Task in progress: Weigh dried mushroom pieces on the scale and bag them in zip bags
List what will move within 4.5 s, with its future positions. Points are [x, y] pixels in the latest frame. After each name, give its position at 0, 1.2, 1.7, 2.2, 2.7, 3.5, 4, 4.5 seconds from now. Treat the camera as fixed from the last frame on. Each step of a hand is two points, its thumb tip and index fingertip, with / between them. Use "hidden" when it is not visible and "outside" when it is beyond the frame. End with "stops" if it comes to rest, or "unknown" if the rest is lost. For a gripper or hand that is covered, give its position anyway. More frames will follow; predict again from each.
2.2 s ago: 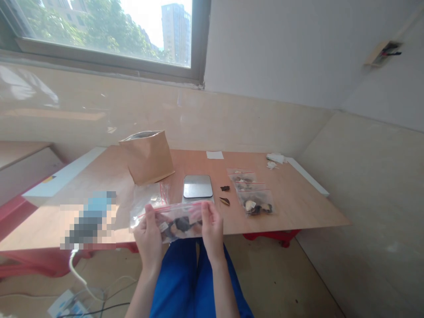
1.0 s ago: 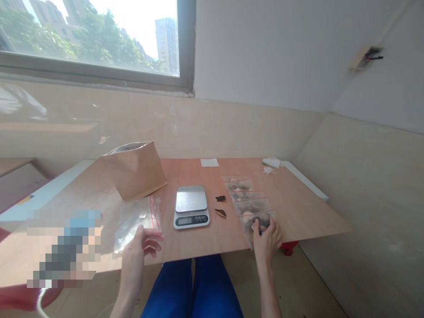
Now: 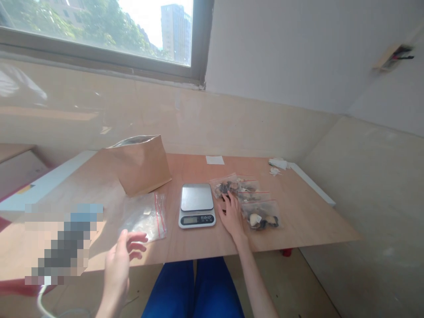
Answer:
brown kraft paper pouch: [141, 165] [141, 165] [147, 171] [161, 201] [157, 201] [161, 190] [167, 179] [167, 171]
handful of dried mushroom pieces: hidden hidden hidden hidden hidden hidden [183, 179] [191, 200]
left hand: [130, 229]/[142, 237] [117, 218]/[112, 208] [134, 159]/[127, 155] [156, 236]/[159, 220] [150, 231]/[152, 217] [158, 205]/[159, 197] [164, 183]/[168, 178] [160, 171]/[162, 169]
right hand: [221, 203]/[221, 195] [219, 213]/[219, 202] [201, 266]/[188, 260] [154, 218]/[149, 207] unknown

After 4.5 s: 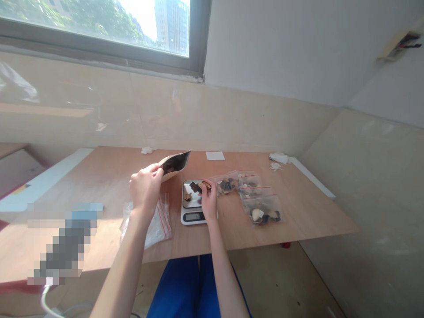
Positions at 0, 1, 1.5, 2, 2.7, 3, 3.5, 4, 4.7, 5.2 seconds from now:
brown kraft paper pouch: [168, 168] [170, 171] [168, 182] [162, 184] [162, 185] [162, 184] [155, 170] [147, 162] stops
tan and black mushroom piece: hidden hidden hidden hidden [204, 192] [209, 195] [218, 200] [207, 199] stops
small tan mushroom piece: hidden hidden hidden hidden hidden hidden [225, 202] [237, 213] [265, 240] [239, 225]
left hand: [161, 168]/[163, 167] [161, 173]/[162, 172] [163, 195]/[166, 189] [153, 199]/[154, 190] [149, 197]/[151, 189] [147, 195]/[148, 188] [137, 159]/[137, 155] [148, 181]/[139, 167] [181, 257]/[190, 257] [170, 240]/[172, 236]
right hand: [205, 183]/[204, 180] [213, 179]/[210, 177] unknown

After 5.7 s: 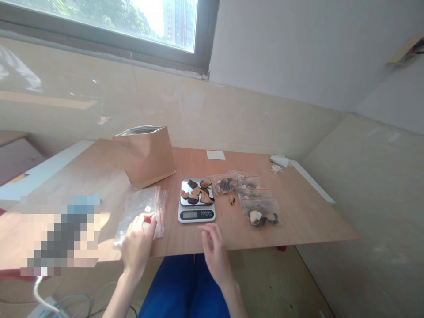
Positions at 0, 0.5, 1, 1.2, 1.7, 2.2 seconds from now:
clear zip bag with red seal: [140, 215] [161, 217] [158, 206] [160, 207] [164, 203] [160, 206]
left hand: [155, 217]/[154, 221] [138, 227]/[134, 234] [151, 202]/[148, 208] [156, 202]/[151, 207] [162, 197]/[158, 206] [155, 196]/[149, 203]
right hand: [205, 231]/[199, 225] [188, 216]/[185, 221] [208, 202]/[207, 196] [208, 201]/[208, 197] [187, 196]/[185, 182] [194, 204]/[186, 199]

